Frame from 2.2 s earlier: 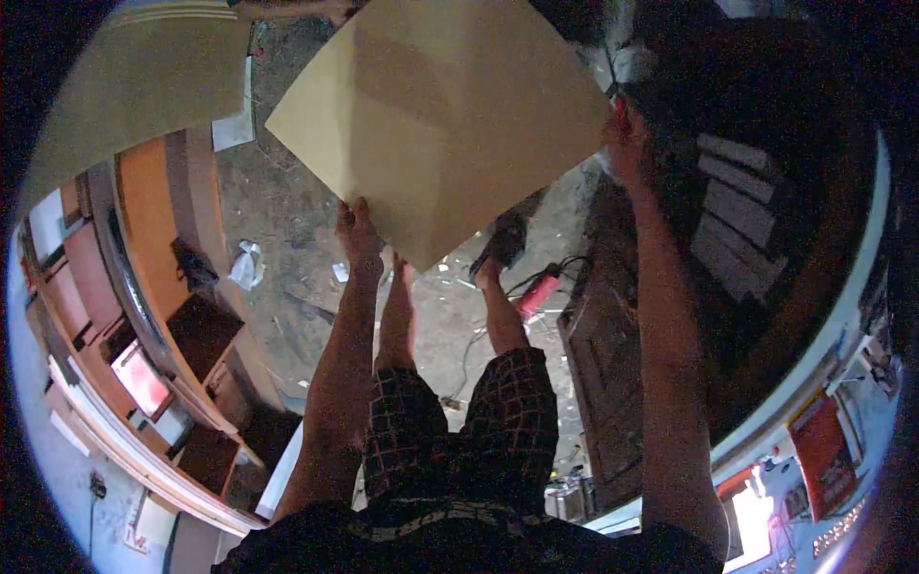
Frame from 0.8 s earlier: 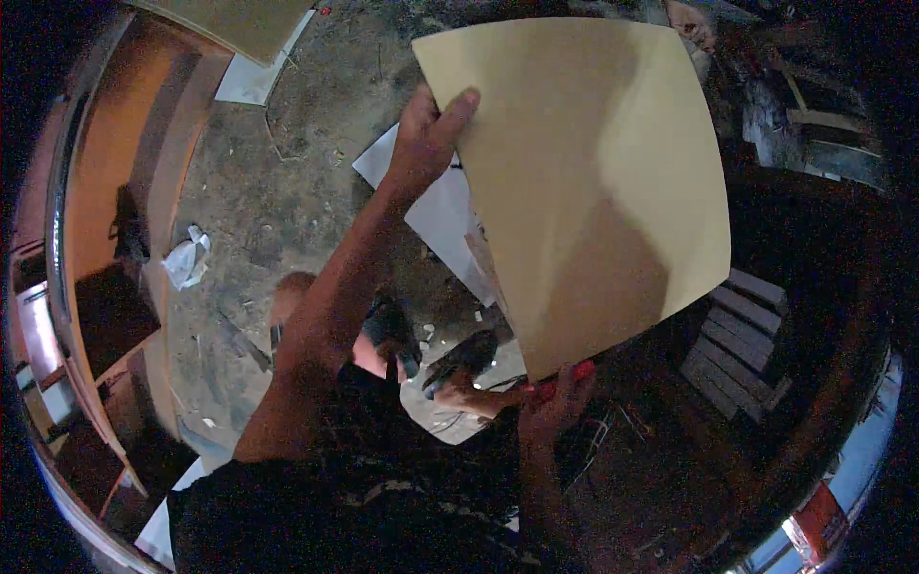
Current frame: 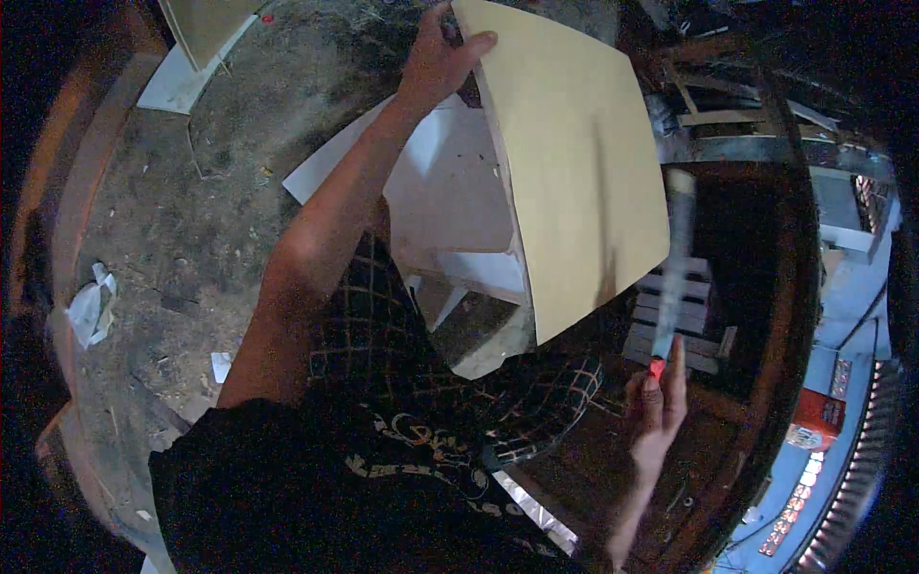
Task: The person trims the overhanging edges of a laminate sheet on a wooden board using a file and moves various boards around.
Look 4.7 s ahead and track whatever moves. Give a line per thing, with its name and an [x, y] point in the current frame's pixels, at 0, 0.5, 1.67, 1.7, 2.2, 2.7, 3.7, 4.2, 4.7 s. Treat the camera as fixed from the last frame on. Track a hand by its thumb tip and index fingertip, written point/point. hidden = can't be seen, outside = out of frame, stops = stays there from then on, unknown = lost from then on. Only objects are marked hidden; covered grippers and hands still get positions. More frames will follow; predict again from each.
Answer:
wooden box covered in beige laminate: [546, 179] [538, 172] [582, 226] stops
metal file with red handle: [672, 294] [562, 200] [568, 260] [568, 266] [583, 296] [619, 304] [620, 346] [570, 353] [651, 354]
left hand: [495, 29]/[457, 5] [504, 19]/[467, 21] [497, 162]/[496, 149] [493, 171]/[493, 158] [504, 192]/[509, 189] [517, 212]/[516, 205] [518, 253]/[522, 246] [504, 270]/[516, 265] [523, 277]/[521, 251]
right hand: [652, 378]/[668, 346] [656, 292]/[630, 236] [653, 327]/[627, 282] [646, 331]/[621, 288] [653, 347]/[629, 311] [671, 375]/[653, 351] [665, 412]/[658, 385] [637, 427]/[624, 401] [680, 435]/[688, 412]

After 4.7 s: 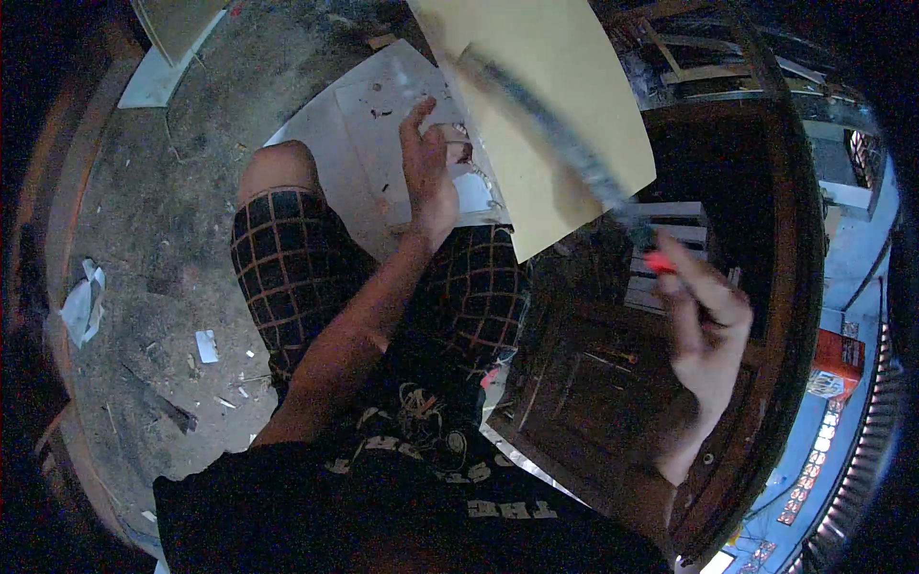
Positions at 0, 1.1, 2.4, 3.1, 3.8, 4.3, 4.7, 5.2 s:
wooden box covered in beige laminate: [520, 115] [481, 109] [485, 164] [473, 148] [480, 154] stops
metal file with red handle: [582, 169] [634, 160] [618, 247] [624, 160] outside outside outside outside
left hand: [441, 137]/[443, 123] [313, 65]/[341, 59] [399, 16]/[418, 12] outside outside outside outside outside
right hand: [661, 287]/[655, 236] [612, 202]/[614, 192] [577, 312]/[580, 299] [616, 249]/[622, 221] outside outside outside outside

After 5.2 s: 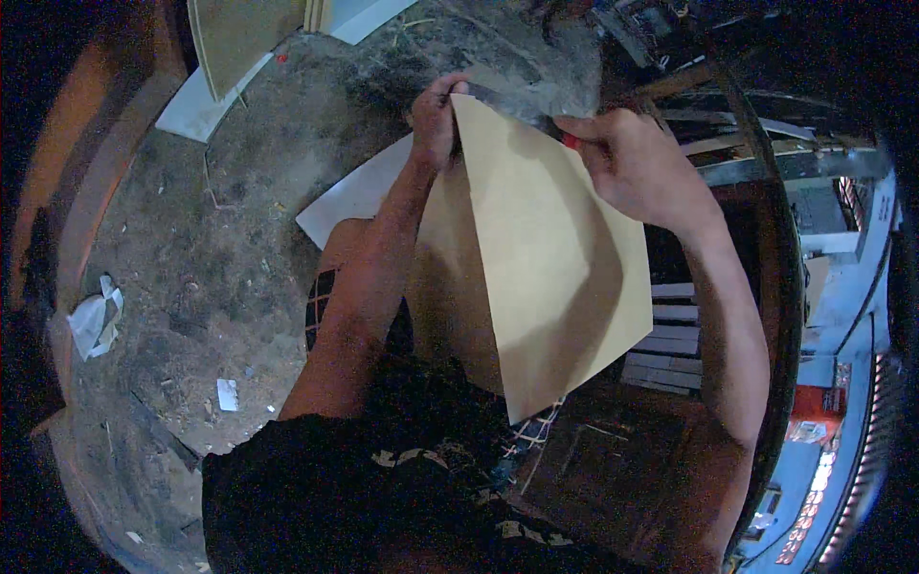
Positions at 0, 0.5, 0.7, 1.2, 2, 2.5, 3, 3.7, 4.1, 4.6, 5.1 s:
metal file with red handle: [528, 116] [540, 116] [542, 121] [532, 100] [536, 133] [555, 144] [545, 148] [572, 165] [563, 163] [564, 160] [566, 170]
left hand: [469, 86]/[471, 80] [474, 83]/[477, 77] [475, 84]/[478, 80] [456, 70]/[462, 61] [472, 108]/[477, 104] [488, 102]/[497, 103] [480, 113]/[487, 111] [408, 175]/[410, 167] [483, 104]/[486, 91] [494, 123]/[491, 121] [500, 125]/[505, 130]
right hand: [596, 142]/[575, 121] [603, 144]/[581, 130] [598, 147]/[575, 127] [597, 137]/[572, 113] [601, 157]/[579, 137] [620, 188]/[598, 165] [615, 189]/[593, 166] [620, 219]/[608, 189] [631, 209]/[613, 187] [624, 204]/[601, 181] [624, 210]/[616, 180]

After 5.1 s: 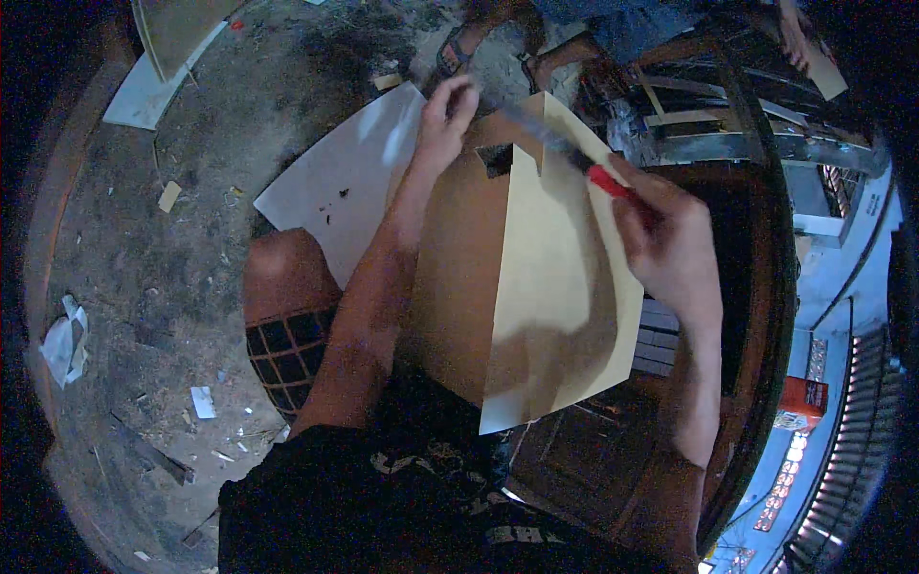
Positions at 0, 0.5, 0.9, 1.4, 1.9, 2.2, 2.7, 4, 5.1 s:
wooden box covered in beige laminate: [520, 261] [514, 259] [494, 214] [497, 196] stops
metal file with red handle: [563, 149] [674, 290] [643, 194] [534, 151] [520, 137] [527, 139] [531, 132] [473, 176] [513, 193]
left hand: [475, 87]/[480, 92] [479, 101]/[471, 120] [393, 57]/[395, 72] [411, 60]/[421, 45] [438, 97]/[430, 92] [435, 96]/[432, 89] [430, 95]/[430, 91] [419, 130]/[415, 123] [445, 142]/[446, 131]
right hand: [633, 203]/[625, 166] [623, 360]/[642, 344] [627, 274]/[643, 254] [639, 216]/[617, 182] [628, 211]/[596, 168] [633, 199]/[599, 160] [629, 194]/[595, 155] [566, 239]/[541, 209] [608, 276]/[589, 241]

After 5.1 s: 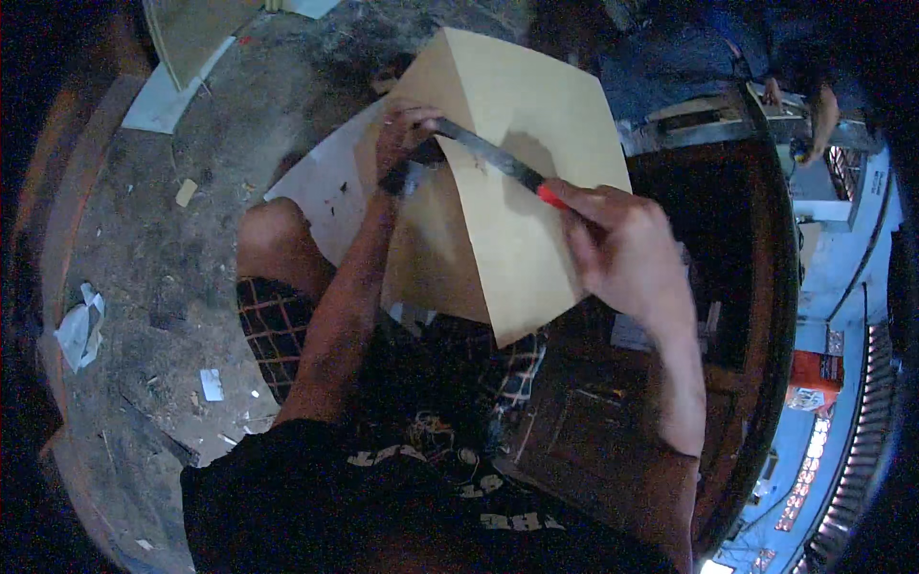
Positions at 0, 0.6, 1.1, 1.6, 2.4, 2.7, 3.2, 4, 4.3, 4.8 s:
metal file with red handle: [503, 161] [519, 186] [495, 213] [496, 218] [508, 237] [553, 247] [554, 272] [551, 292] [532, 295] [569, 302]
left hand: [446, 125]/[447, 116] [450, 146]/[452, 135] [439, 167]/[440, 156] [430, 166]/[432, 160] [413, 184]/[416, 179] [452, 214]/[450, 176] [405, 269]/[412, 236] [487, 237]/[483, 229] [470, 234]/[470, 228] [482, 235]/[484, 229]
right hand: [587, 223]/[566, 190] [594, 250]/[570, 214] [559, 280]/[550, 256] [560, 288]/[547, 262] [567, 303]/[551, 275] [621, 324]/[617, 293] [630, 343]/[622, 314] [627, 368]/[610, 337] [611, 375]/[591, 338] [648, 382]/[632, 348]

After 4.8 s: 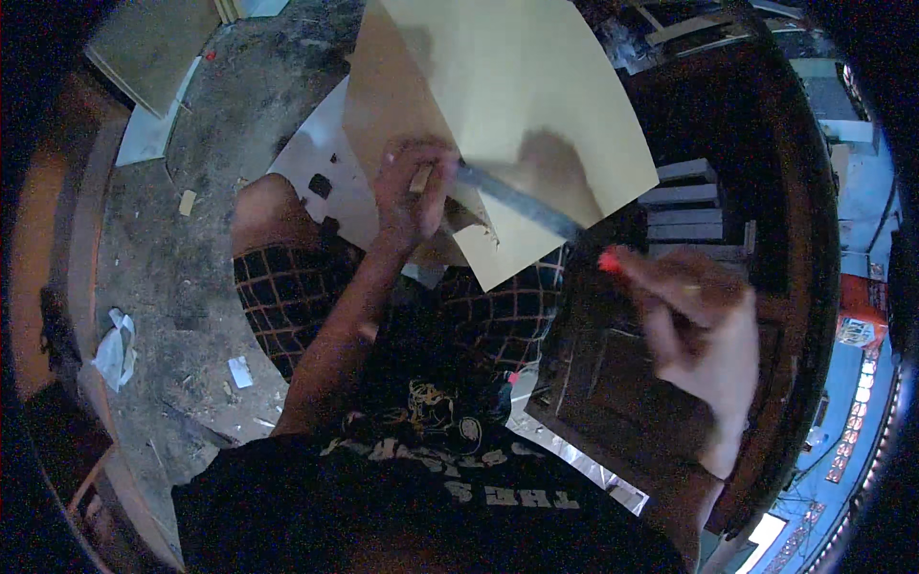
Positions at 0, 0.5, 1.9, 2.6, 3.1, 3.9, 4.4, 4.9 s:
wooden box covered in beige laminate: [495, 129] [495, 129] [503, 131] [497, 113] [463, 130] [447, 147] [425, 149] [425, 149]
metal file with red handle: [543, 215] [503, 250] [688, 195] [641, 96] [619, 157] [619, 215] [413, 45] [411, 42]
left hand: [445, 168]/[444, 162] [429, 210]/[426, 205] [472, 301]/[474, 241] [479, 272]/[459, 205] [321, 144]/[303, 112] [335, 53]/[347, 46] [299, 50]/[315, 31] [327, 39]/[322, 22]
right hand: [656, 300]/[620, 254] [609, 328]/[570, 283] [666, 259]/[680, 240] [648, 140]/[649, 126] [618, 226]/[619, 206] [607, 304]/[618, 275] [516, 84]/[483, 45] [506, 64]/[461, 29]

